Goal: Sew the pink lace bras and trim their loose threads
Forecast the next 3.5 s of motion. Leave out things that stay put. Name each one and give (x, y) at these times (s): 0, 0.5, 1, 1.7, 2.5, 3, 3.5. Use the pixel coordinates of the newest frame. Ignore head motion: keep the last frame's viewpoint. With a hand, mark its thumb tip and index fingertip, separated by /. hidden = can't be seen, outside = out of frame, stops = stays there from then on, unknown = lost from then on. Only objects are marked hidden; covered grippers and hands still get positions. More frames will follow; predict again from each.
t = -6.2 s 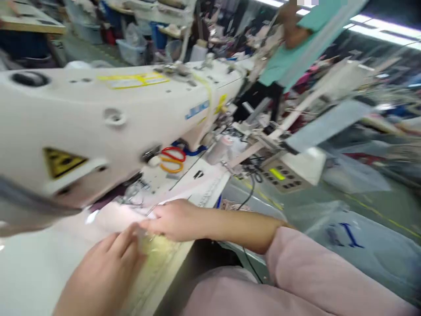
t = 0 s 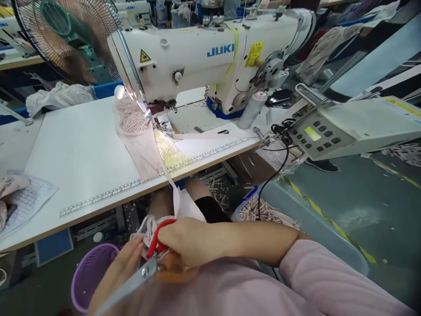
red and orange scissors: (150, 266) (162, 240) (146, 218) (147, 212) (149, 209) (148, 208) (145, 206)
pink lace bra: (161, 230) (168, 278) (148, 278) (150, 265) (142, 262) stops
left hand: (147, 269)/(147, 246) (128, 287)/(139, 274) (112, 273)/(119, 272) (152, 228)/(146, 227) (149, 224)/(143, 223) (156, 221)/(151, 218) (155, 218)/(148, 217)
right hand: (172, 259)/(166, 250) (178, 241)/(176, 231) (164, 219)/(162, 209) (168, 222)/(166, 210) (166, 214)/(169, 204) (164, 215)/(168, 204) (158, 215)/(164, 204)

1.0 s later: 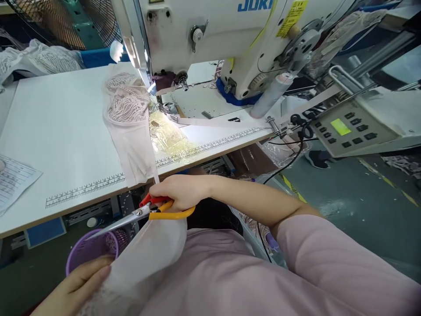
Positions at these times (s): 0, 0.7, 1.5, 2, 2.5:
red and orange scissors: (148, 211) (150, 205) (153, 202) (151, 201) (147, 198)
pink lace bra: (145, 263) (147, 251) (138, 248) stops
left hand: (108, 265)/(115, 263) (154, 221)/(146, 219) (151, 217)/(142, 215) (159, 214)/(152, 210) (158, 211)/(149, 209)
right hand: (168, 212)/(167, 202) (173, 216)/(171, 202) (171, 208)/(176, 197) (169, 209)/(174, 196) (162, 208)/(170, 196)

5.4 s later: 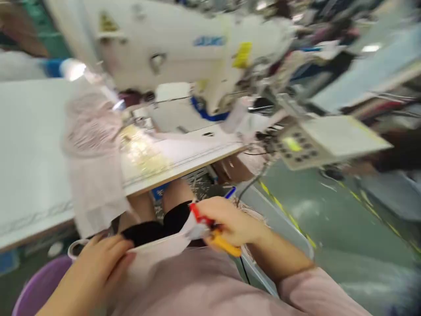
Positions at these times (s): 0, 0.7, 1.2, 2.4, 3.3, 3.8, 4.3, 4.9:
red and orange scissors: (210, 230) (218, 214) (223, 221) (156, 251) (184, 224) (180, 218) (184, 234) (174, 239)
pink lace bra: (155, 255) (146, 257) (150, 255) (123, 281) (165, 251) (168, 245) (158, 257) (146, 264)
left hand: (125, 239)/(121, 238) (128, 274)/(139, 266) (128, 265)/(132, 272) (86, 297)/(94, 295) (157, 242)/(154, 217) (165, 233)/(169, 242) (154, 234)/(146, 248) (146, 234)/(137, 246)
right hand: (194, 235)/(201, 229) (203, 222)/(212, 224) (209, 223)/(214, 227) (162, 259)/(170, 247) (170, 248)/(176, 231) (158, 240)/(171, 221) (189, 261)/(191, 237) (174, 267)/(188, 239)

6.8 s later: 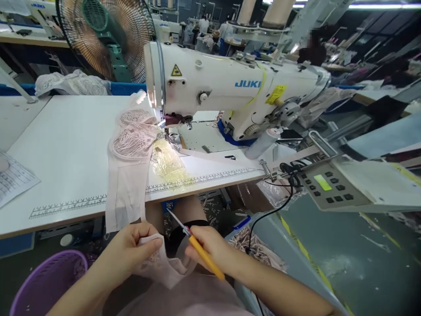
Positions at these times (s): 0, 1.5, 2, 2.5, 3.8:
red and orange scissors: (192, 239) (175, 236) (199, 191) (193, 175) (176, 167)
pink lace bra: (161, 266) (106, 285) (101, 222) (142, 162) (113, 164)
right hand: (182, 251)/(199, 248) (174, 256)/(175, 239) (205, 198)/(205, 195) (204, 173)/(203, 174) (185, 173)/(184, 172)

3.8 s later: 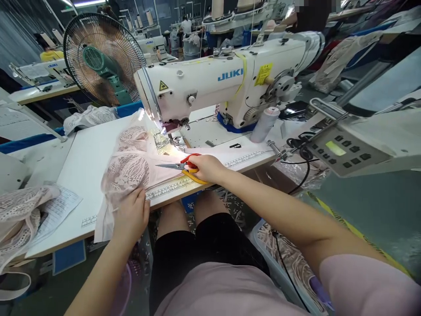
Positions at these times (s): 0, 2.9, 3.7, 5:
red and orange scissors: (184, 167) (192, 160) (184, 174) (158, 208)
left hand: (149, 200)/(147, 192) (151, 203)/(150, 193) (150, 205)/(151, 194) (111, 216)/(109, 205)
right hand: (194, 170)/(193, 170) (204, 163)/(197, 160) (187, 180)/(186, 177) (165, 204)/(162, 205)

